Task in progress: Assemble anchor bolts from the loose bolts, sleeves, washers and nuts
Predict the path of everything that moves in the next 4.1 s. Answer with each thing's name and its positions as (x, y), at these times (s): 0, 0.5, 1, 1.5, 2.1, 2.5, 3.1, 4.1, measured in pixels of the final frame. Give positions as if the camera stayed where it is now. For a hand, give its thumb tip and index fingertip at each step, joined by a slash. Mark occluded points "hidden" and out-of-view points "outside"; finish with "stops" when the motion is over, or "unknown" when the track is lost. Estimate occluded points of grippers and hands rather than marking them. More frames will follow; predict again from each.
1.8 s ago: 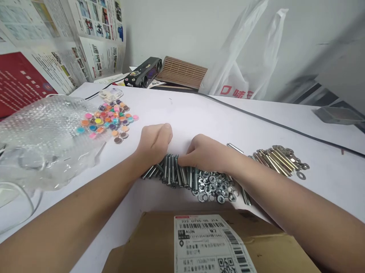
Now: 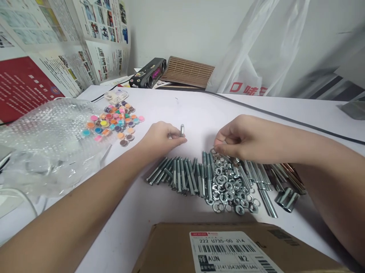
short silver bolt: (182, 131) (183, 132) (183, 131) (184, 131) (184, 132) (185, 133) (185, 134) (154, 160)
silver metal sleeve: hidden hidden (225, 156) (210, 143) (188, 124) (186, 123) (185, 131) hidden
left hand: (187, 139)/(183, 140) (186, 140)/(183, 141) (186, 140)/(183, 141) (187, 142)/(183, 143) (189, 142)/(179, 146) (189, 142)/(180, 147) (189, 142)/(175, 147) (164, 144)/(147, 144)
right hand: (222, 150)/(237, 154) (219, 149)/(224, 154) (221, 153)/(230, 156) unknown

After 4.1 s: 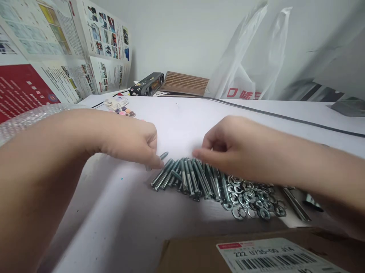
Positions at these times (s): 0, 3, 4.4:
left hand: (172, 138)/(152, 139) (204, 136)/(195, 136) (209, 138)/(201, 140)
right hand: (199, 153)/(223, 165) (202, 126)/(206, 133) (264, 134)/(280, 145)

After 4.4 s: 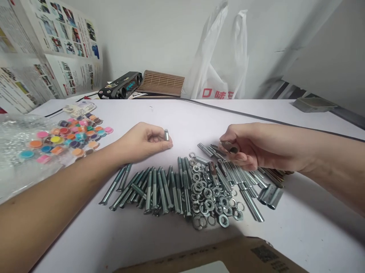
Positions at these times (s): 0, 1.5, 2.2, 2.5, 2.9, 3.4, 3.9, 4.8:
silver bolt: (167, 136) (167, 145) (165, 142) (166, 141) (167, 140) stops
dark metal sleeve: (229, 147) (164, 133) (165, 142) (166, 141) (167, 141) stops
small silver washer: (192, 155) (192, 155) (192, 155) (192, 155) (192, 155) (190, 157) (189, 148) (190, 146)
left hand: (176, 145)/(170, 147) (161, 151)/(165, 151) (171, 135)/(172, 134) (173, 136)/(170, 137) (172, 135)/(170, 139) (173, 136)/(173, 141) (171, 136)/(172, 141) (172, 135)/(173, 138)
right hand: (220, 142)/(235, 152) (167, 131)/(168, 132) (171, 141)/(172, 141) unknown

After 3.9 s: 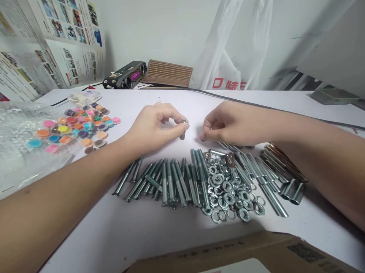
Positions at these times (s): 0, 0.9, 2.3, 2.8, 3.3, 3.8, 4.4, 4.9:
silver hex nut: hidden hidden hidden hidden hidden hidden (233, 196) (189, 119)

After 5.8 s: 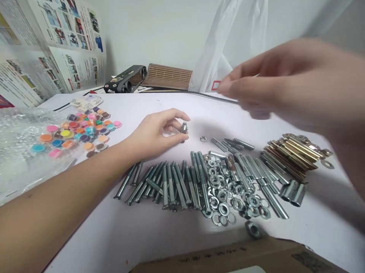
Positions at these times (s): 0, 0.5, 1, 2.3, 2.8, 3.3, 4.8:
left hand: (187, 135)/(188, 121) (188, 134)/(186, 121) (190, 130)/(191, 126) (194, 125)/(191, 125) (193, 126)/(191, 126) stops

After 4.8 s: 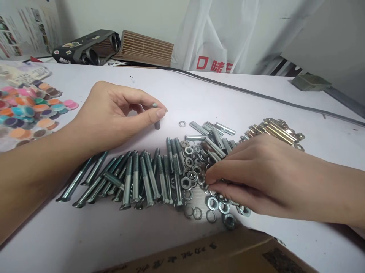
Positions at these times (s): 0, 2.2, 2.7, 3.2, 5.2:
right hand: (218, 185)/(216, 187) (217, 174)/(202, 167) (230, 160)/(205, 152) (206, 168)/(196, 168) (219, 158)/(209, 158)

